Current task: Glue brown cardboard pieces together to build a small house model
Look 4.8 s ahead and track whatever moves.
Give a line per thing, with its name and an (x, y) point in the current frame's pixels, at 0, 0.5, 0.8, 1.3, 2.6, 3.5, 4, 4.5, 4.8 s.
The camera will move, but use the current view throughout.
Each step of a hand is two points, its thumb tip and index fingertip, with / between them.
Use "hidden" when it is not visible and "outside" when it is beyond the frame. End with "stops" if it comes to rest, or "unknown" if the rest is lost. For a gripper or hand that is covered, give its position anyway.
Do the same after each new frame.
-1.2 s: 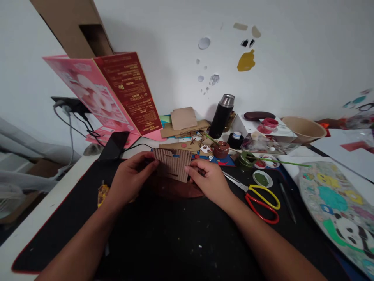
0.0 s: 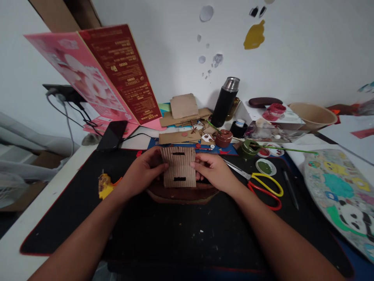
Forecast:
slotted brown corrugated cardboard roof: (179, 166) (178, 168) (179, 168) (180, 166) (179, 172) (180, 175) stops
left hand: (172, 165)/(171, 154) (170, 164)/(168, 157) (171, 165)/(169, 157) (170, 162)/(167, 156) (169, 163)/(166, 161) (164, 169)/(170, 174) (162, 171)/(170, 172) (172, 165)/(175, 164) (174, 169)/(175, 166)
right hand: (190, 164)/(192, 168) (190, 163)/(191, 165) (191, 162)/(191, 161) (192, 161)/(194, 162) (191, 163)/(191, 164) (196, 159)/(193, 167) (191, 171)/(191, 168) stops

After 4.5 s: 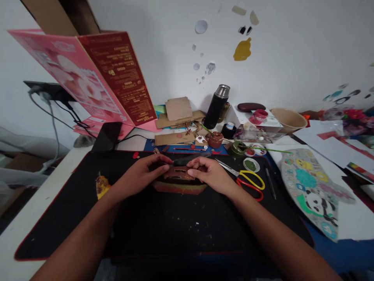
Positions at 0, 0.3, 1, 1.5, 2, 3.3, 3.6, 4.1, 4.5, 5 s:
slotted brown corrugated cardboard roof: (179, 172) (179, 173) (182, 172) (183, 170) (184, 172) (185, 175) (184, 175) (185, 176) (185, 178) (186, 179)
left hand: (170, 166)/(172, 164) (173, 169)/(173, 166) (180, 170)/(179, 166) (181, 168)/(181, 164) (181, 171)/(184, 166) (185, 174)/(186, 170) (186, 176)/(186, 172) (185, 179)/(188, 172) (184, 193)/(189, 176) (183, 193)/(190, 180)
right hand: (187, 171)/(187, 167) (187, 172)/(187, 167) (187, 171)/(187, 167) (187, 168)/(187, 165) (188, 171)/(187, 166) (189, 175)/(188, 170) (190, 175)/(187, 171) (199, 164)/(196, 166) (197, 166)/(194, 169) (196, 165)/(194, 169)

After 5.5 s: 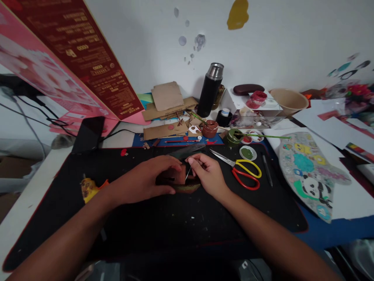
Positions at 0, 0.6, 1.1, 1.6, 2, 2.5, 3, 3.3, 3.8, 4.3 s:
slotted brown corrugated cardboard roof: (177, 175) (177, 175) (176, 175) (177, 174) (176, 175) (177, 176) (171, 174) (170, 168) stops
boat-shaped brown cardboard base: (181, 188) (181, 188) (180, 188) (183, 187) (181, 189) (178, 189) (172, 188) (168, 183) (168, 179) (170, 180)
left hand: (174, 189)/(183, 172) (174, 189)/(181, 168) (174, 189)/(181, 168) (174, 189)/(182, 169) (174, 190)/(182, 169) (175, 189)/(182, 168) (166, 184)/(166, 150) (139, 174)/(137, 160) (155, 172)/(152, 179) (157, 170)/(155, 175)
right hand: (188, 159)/(186, 163) (191, 162)/(190, 169) (216, 140)/(207, 154) (197, 171)/(208, 186) (189, 182)/(186, 175) (182, 190)/(181, 191) (185, 187)/(186, 190) (186, 182)/(188, 184) (187, 176)/(187, 178) (186, 176)/(186, 177)

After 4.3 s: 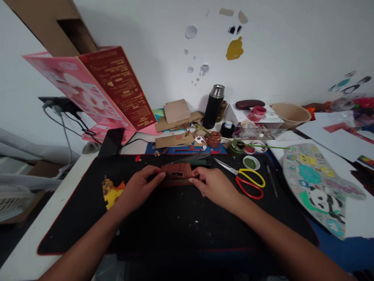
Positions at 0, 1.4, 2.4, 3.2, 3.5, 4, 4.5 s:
boat-shaped brown cardboard base: (176, 182) (176, 184) (177, 183) (177, 183) (177, 182) (178, 183) (189, 169)
left hand: (166, 172)/(164, 178) (171, 179)/(169, 179) (171, 180)/(169, 178) (170, 183)/(170, 178) (171, 181)/(170, 178) (171, 183)/(169, 179) (162, 179)/(162, 178)
right hand: (191, 180)/(191, 182) (189, 182)/(189, 182) (190, 182)/(189, 182) (192, 181)/(191, 180) (192, 180)/(191, 179) (192, 180)/(191, 179) (203, 167)/(198, 169)

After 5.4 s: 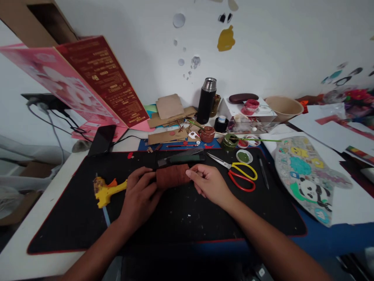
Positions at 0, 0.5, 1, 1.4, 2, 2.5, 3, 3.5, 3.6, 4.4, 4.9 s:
slotted brown corrugated cardboard roof: (172, 176) (170, 176) (168, 178) (168, 177) (169, 172) (169, 174) (168, 173) (169, 171) (169, 170) (170, 167) (170, 163)
boat-shaped brown cardboard base: (174, 187) hidden hidden hidden hidden hidden (172, 181) (170, 182) (170, 181) (172, 177) (172, 174)
left hand: (160, 184)/(163, 186) (153, 186)/(150, 179) (159, 180)/(159, 166) (159, 177)/(160, 166) (163, 183)/(163, 162) (161, 186)/(158, 164) (153, 187)/(147, 172) (161, 184)/(156, 164) (163, 183)/(158, 163) (165, 179)/(163, 159) (167, 175)/(162, 154)
right hand: (186, 171)/(188, 178) (182, 172)/(184, 179) (180, 173)/(182, 179) (180, 172)/(181, 178) (182, 168)/(181, 172) (184, 173)/(183, 178) (182, 182)/(181, 177) (179, 183)/(176, 184) (178, 183)/(177, 184) (179, 178)/(178, 179) (178, 174)/(175, 174)

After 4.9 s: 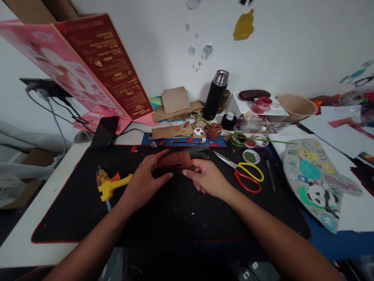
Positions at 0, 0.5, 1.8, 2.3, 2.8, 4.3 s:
left hand: (173, 172)/(168, 150) (170, 170)/(168, 149) (171, 166)/(163, 141) (165, 166)/(165, 151) (163, 166)/(163, 153) (155, 176)/(150, 168)

